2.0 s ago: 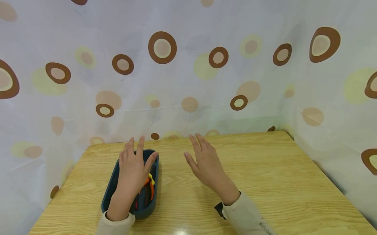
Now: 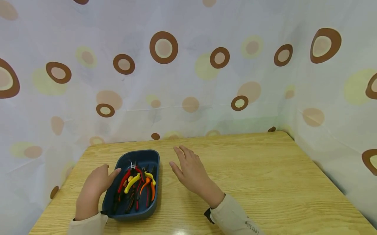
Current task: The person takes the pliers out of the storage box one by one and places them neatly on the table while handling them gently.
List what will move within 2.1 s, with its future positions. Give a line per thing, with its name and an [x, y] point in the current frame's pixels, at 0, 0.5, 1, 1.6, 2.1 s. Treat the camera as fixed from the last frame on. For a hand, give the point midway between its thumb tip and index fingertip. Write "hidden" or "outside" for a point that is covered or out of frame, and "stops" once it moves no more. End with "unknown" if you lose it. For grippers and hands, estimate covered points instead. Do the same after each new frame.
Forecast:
right hand: [177, 154] [177, 155] [177, 155] [174, 157] [167, 158]

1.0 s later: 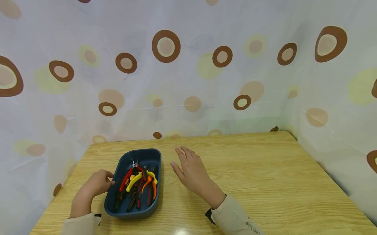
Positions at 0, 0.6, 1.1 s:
right hand: [178, 155] [176, 156] [169, 157]

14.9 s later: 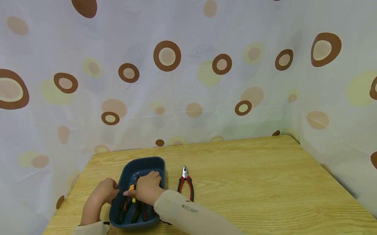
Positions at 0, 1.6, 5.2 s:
yellow-handled needle-nose pliers: hidden [146, 187] [203, 175]

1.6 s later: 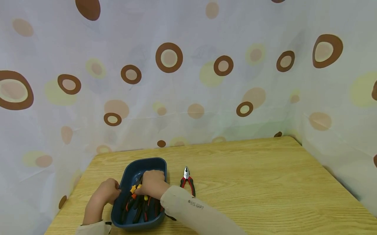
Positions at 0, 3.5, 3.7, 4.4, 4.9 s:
yellow-handled needle-nose pliers: [148, 188] [205, 176] [205, 178] [205, 181] [206, 182]
right hand: [148, 187] [207, 180] [206, 181] [207, 185] [206, 187]

